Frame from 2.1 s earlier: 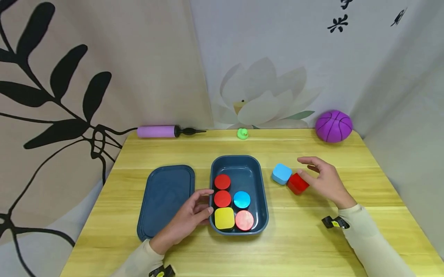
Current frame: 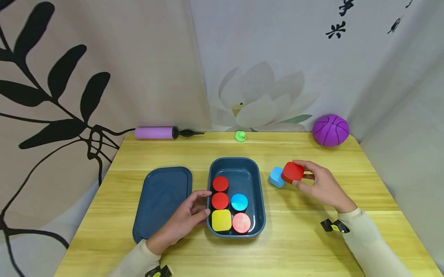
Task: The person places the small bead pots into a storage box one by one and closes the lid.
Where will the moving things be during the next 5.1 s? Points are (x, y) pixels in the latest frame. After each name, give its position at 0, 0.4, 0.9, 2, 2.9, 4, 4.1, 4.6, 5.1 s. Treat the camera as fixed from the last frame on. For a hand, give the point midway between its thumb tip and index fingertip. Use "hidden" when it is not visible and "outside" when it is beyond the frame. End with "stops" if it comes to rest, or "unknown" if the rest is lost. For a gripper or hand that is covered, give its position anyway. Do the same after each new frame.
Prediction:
red square bead pot: (293, 173) (278, 167) (257, 169) (236, 185) stops
right hand: (289, 172) (275, 166) (253, 169) (232, 185) (238, 174) (270, 163) (271, 164) (273, 174) (273, 174)

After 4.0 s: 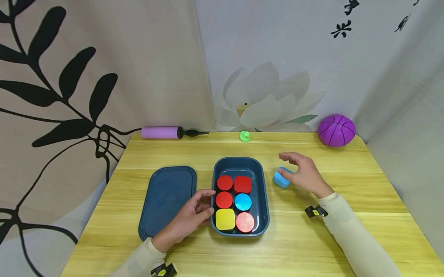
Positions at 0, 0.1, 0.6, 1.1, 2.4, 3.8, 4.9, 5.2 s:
light blue square bead pot: (282, 178) (282, 178) (283, 177) (283, 176) (259, 161) (231, 169) stops
left hand: (211, 200) (210, 200) (210, 200) (210, 200) (211, 200) (212, 199) (204, 197) (194, 195)
right hand: (274, 163) (276, 164) (277, 174) (277, 174) (252, 159) (227, 169) (229, 172) (221, 179)

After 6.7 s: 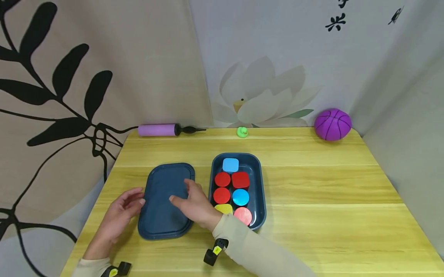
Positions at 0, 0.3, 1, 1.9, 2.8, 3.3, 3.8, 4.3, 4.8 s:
dark blue box lid: (167, 200) (166, 200) (156, 200) (170, 186) (205, 168) (218, 145) (219, 146) (220, 159) (223, 168)
left hand: (140, 193) (139, 194) (129, 193) (139, 184) (174, 175) (182, 158) (181, 145) (187, 148) (189, 155)
right hand: (174, 187) (181, 186) (179, 187) (195, 173) (229, 146) (247, 136) (247, 146) (245, 154) (248, 158)

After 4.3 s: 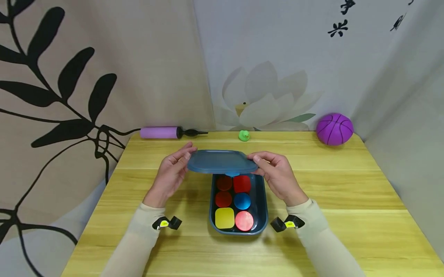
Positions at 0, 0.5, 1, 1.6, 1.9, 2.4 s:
dark blue box lid: (223, 162) (225, 171) (231, 180) (236, 191) stops
left hand: (189, 151) (192, 158) (200, 164) (207, 177) (210, 180) (210, 180)
right hand: (247, 157) (250, 162) (250, 169) (254, 179) (256, 182) (256, 184)

